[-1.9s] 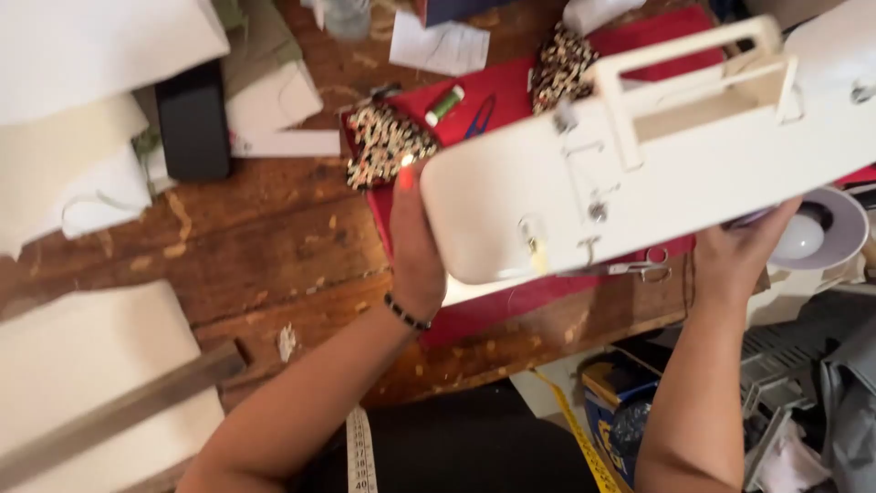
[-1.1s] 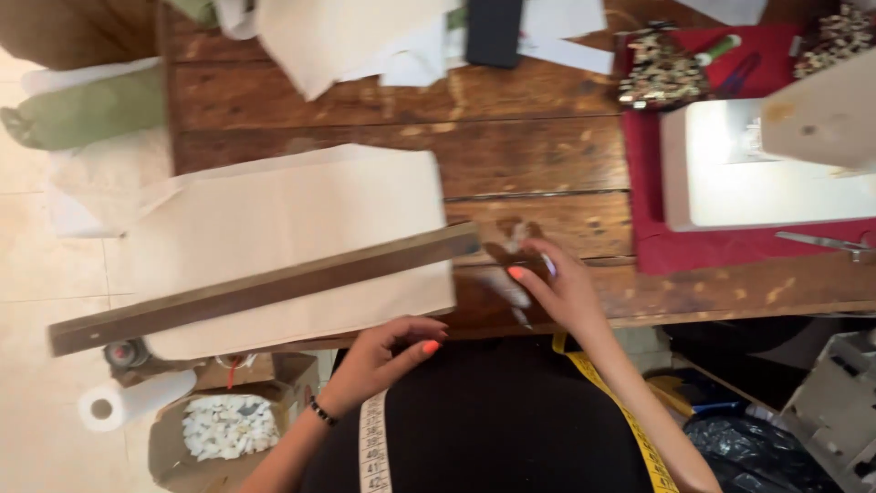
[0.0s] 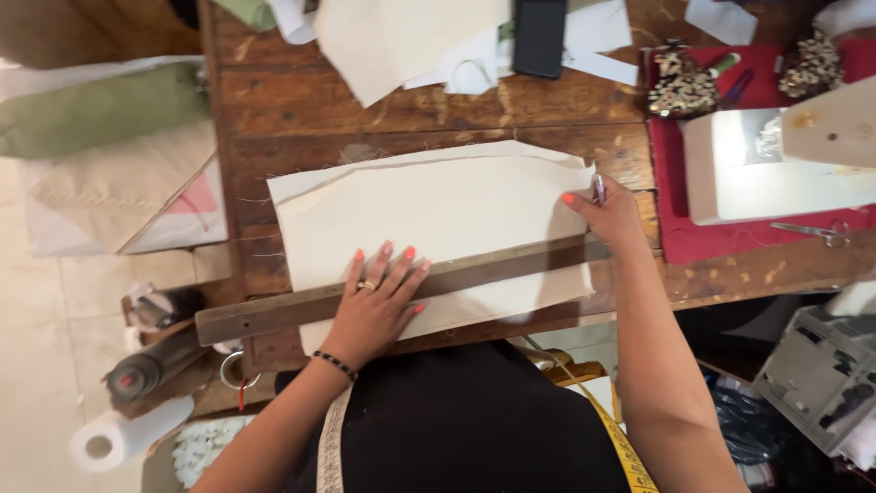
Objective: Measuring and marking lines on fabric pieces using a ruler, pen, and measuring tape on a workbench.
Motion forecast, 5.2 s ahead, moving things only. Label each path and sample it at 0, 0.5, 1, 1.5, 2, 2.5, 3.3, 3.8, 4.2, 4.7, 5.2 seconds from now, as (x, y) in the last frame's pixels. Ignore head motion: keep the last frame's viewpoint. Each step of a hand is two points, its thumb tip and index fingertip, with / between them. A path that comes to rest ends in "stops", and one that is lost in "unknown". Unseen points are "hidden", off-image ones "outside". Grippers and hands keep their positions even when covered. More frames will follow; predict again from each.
layered cream fabric: (435, 240) (453, 233) (458, 233) (462, 233) (466, 230) (473, 223) (470, 220) (463, 220) stops
long brown ruler: (411, 283) (432, 276) (441, 275) (442, 274) (445, 266) (450, 267) (444, 262) stops
lilac pen: (598, 189) (614, 145) (614, 124) (608, 131) (594, 176) (527, 238) (467, 309) (386, 336) (377, 344) (374, 333) (384, 328)
left hand: (425, 304)/(431, 265) (429, 248)/(430, 212) (419, 235)/(412, 176) (391, 224)/(375, 166) (324, 206)/(319, 169) (315, 190)/(323, 170) (348, 335)/(361, 316) (342, 365)/(347, 351) (339, 363)/(346, 349) (352, 361)/(357, 341) (365, 359)/(358, 330)
right hand: (571, 201)/(583, 189) (586, 155)/(598, 142) (582, 135)/(595, 119) (584, 142)/(592, 130) (563, 178)/(567, 171) (516, 259)/(531, 248) (458, 317)/(450, 302) (374, 334)/(369, 318) (374, 333)/(357, 319) (378, 323)/(356, 307) (391, 319)/(377, 306)

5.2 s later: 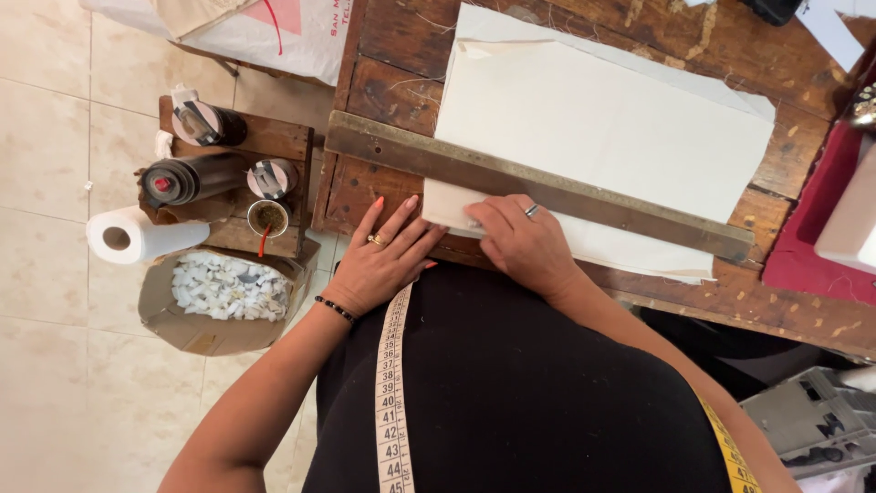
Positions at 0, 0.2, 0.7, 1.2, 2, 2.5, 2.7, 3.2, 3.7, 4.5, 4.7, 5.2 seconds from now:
layered cream fabric: (591, 145) (590, 147) (588, 145) (591, 147) (591, 147) (595, 140) (587, 140) (598, 152) (613, 155) (614, 151) (616, 150) (582, 139)
lilac pen: (471, 234) (474, 233) (477, 248) (511, 268) (681, 312) (685, 300) (678, 296) (678, 292) (684, 295) (697, 302) (692, 308) (746, 200)
left hand: (441, 257)/(447, 226) (444, 257)/(447, 222) (443, 257)/(443, 224) (417, 256)/(419, 245) (469, 243)/(491, 226) (469, 224)/(484, 212) (496, 217)/(499, 201) (709, 95)/(714, 85) (731, 94)/(733, 96) (723, 94)/(727, 96) (722, 87)/(751, 77) (650, 146)/(682, 139)
right hand: (482, 227)/(472, 208) (476, 226)/(473, 217) (469, 232)/(471, 226) (495, 250)/(496, 235) (679, 291)/(686, 275) (678, 284)/(683, 275) (680, 285)/(683, 279) (687, 286)/(692, 273) (695, 292)/(688, 282) (703, 287)/(710, 277) (693, 289)/(708, 274) (729, 185)/(746, 161)

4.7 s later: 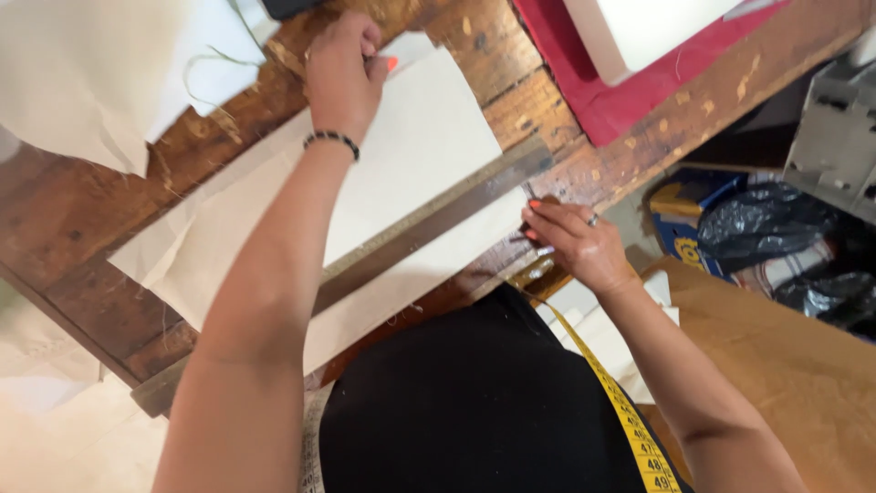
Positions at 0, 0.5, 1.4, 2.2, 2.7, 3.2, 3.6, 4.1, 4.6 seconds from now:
layered cream fabric: (353, 203) (322, 223) (322, 223) (322, 223) (322, 223) (268, 300) (350, 340) (356, 274) (363, 269)
long brown ruler: (359, 264) (359, 264) (359, 264) (328, 274) (215, 113) stops
lilac pen: (542, 249) (472, 145) (446, 121) (359, 249) (320, 93) (534, 222) (549, 124) (472, 100) (468, 103)
left hand: (375, 64)/(373, 46) (376, 168)/(389, 139) (202, 289)/(147, 248) (318, 364)/(320, 344) (311, 369)/(315, 351) (149, 485)/(158, 454) (89, 413)/(94, 393) (172, 292)/(162, 272) (173, 293)/(161, 273)
right hand: (533, 228)/(524, 213) (449, 146)/(435, 120) (429, 139)/(409, 87) (372, 273)/(337, 236) (322, 106)/(275, 63) (499, 229)/(484, 219) (497, 141)/(508, 127) (442, 122)/(448, 101) (445, 122)/(441, 106)

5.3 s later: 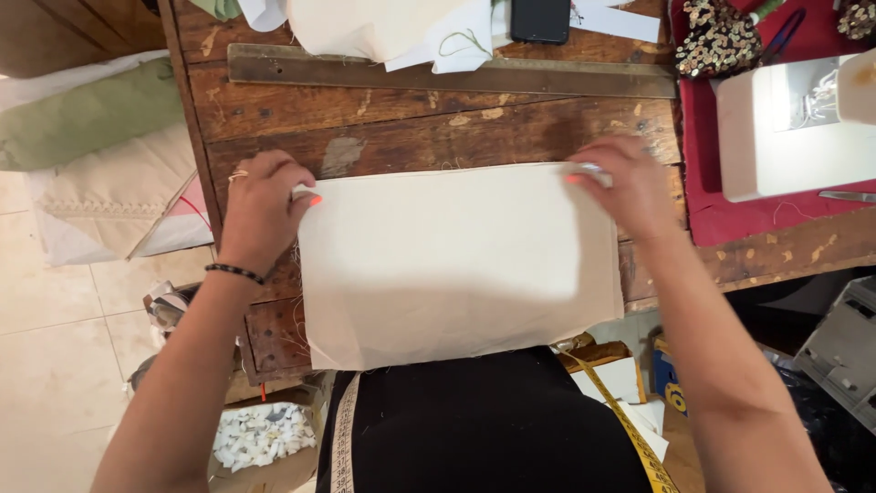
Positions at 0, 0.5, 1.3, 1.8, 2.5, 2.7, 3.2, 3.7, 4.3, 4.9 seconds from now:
layered cream fabric: (458, 263) (453, 262) (456, 264) (454, 261) (450, 254) (450, 254) (461, 264) (450, 274) (453, 188) (445, 213)
lilac pen: (593, 170) (492, 166) (511, 165) (513, 157) (507, 224) (575, 210) (603, 154) (594, 163) (846, 98) (605, 307)
left hand: (310, 198)/(307, 185) (387, 198)/(389, 175) (381, 193)/(379, 191) (370, 188)/(371, 182) (449, 246)/(437, 187) (423, 239)/(399, 178) (355, 201)/(349, 169) (329, 193)/(341, 188) (174, 110)/(228, 111) (344, 323)/(350, 316)
right hand: (574, 173)/(574, 160) (483, 186)/(482, 171) (501, 182)/(501, 171) (499, 173)/(504, 163) (508, 215)/(499, 181) (573, 207)/(578, 169) (577, 180)/(582, 154) (581, 183)/(582, 169) (756, 87)/(783, 73) (593, 276)/(587, 280)

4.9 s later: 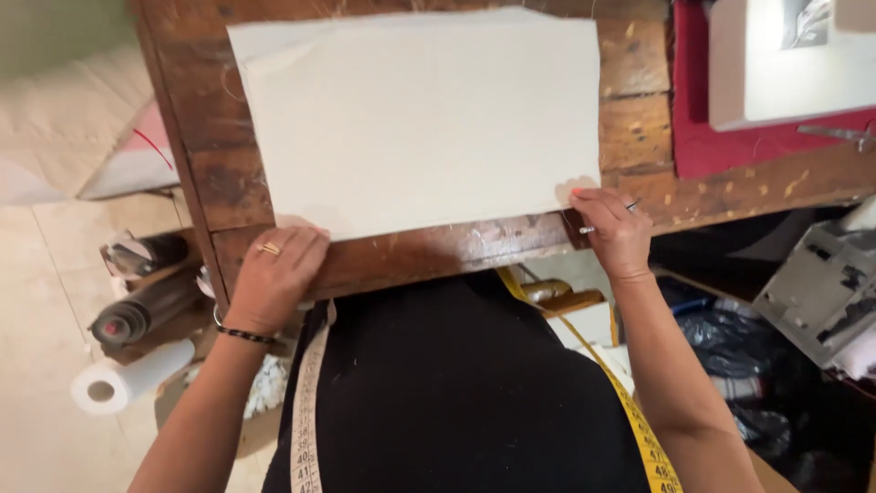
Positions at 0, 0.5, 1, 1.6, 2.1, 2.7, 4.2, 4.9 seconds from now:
long brown ruler: outside outside outside outside outside outside (421, 216) (408, 229)
lilac pen: (587, 230) (598, 223) (599, 226) (596, 230) (604, 75) outside (568, 201) (661, 218)
left hand: (321, 244)/(327, 236) (365, 235)/(376, 223) (362, 241)/(375, 222) (361, 240)/(376, 222) (367, 248)/(379, 227) (325, 222)/(339, 205) (321, 257)/(326, 231) (286, 274)/(281, 246)
right hand: (577, 199)/(571, 203) (580, 199)/(574, 194) (594, 196)/(588, 193) (585, 204)/(580, 199) (582, 76)/(585, 47) (557, 33)/outside (544, 217)/(545, 188) (629, 202)/(644, 192)

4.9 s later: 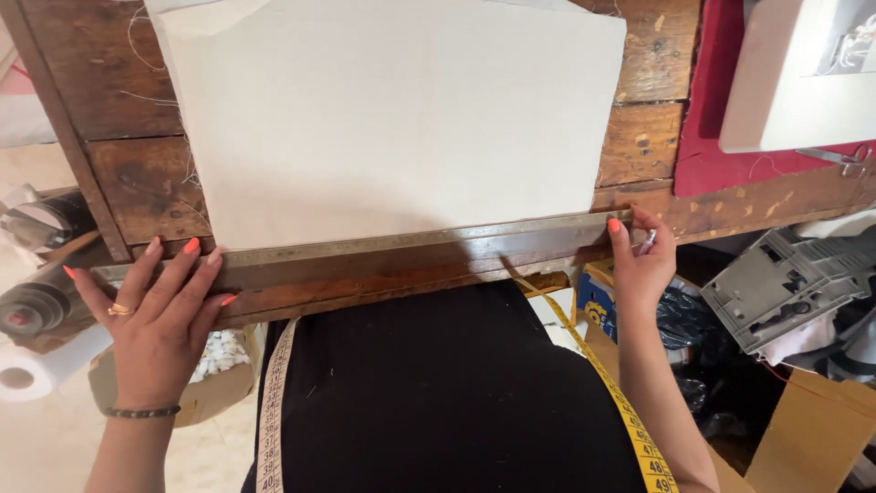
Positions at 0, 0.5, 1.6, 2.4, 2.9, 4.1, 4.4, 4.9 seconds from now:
long brown ruler: (376, 256) (389, 257) (385, 258) (392, 257) (396, 257) (384, 254) stops
lilac pen: (646, 244) (643, 242) (639, 242) (539, 288) (502, 290) (437, 232) (255, 245) (260, 255)
left hand: (228, 290)/(220, 258) (226, 293)/(216, 259) (223, 294)/(216, 260) (228, 290)/(219, 259) (228, 289)/(223, 258) (354, 289)/(375, 261) stops
right hand: (617, 221)/(633, 212) (614, 223)/(632, 215) (614, 227)/(631, 217) (525, 259)/(517, 247) (500, 267)/(478, 252) (424, 224)/(427, 220) (238, 248)/(229, 242) (247, 262)/(236, 255)

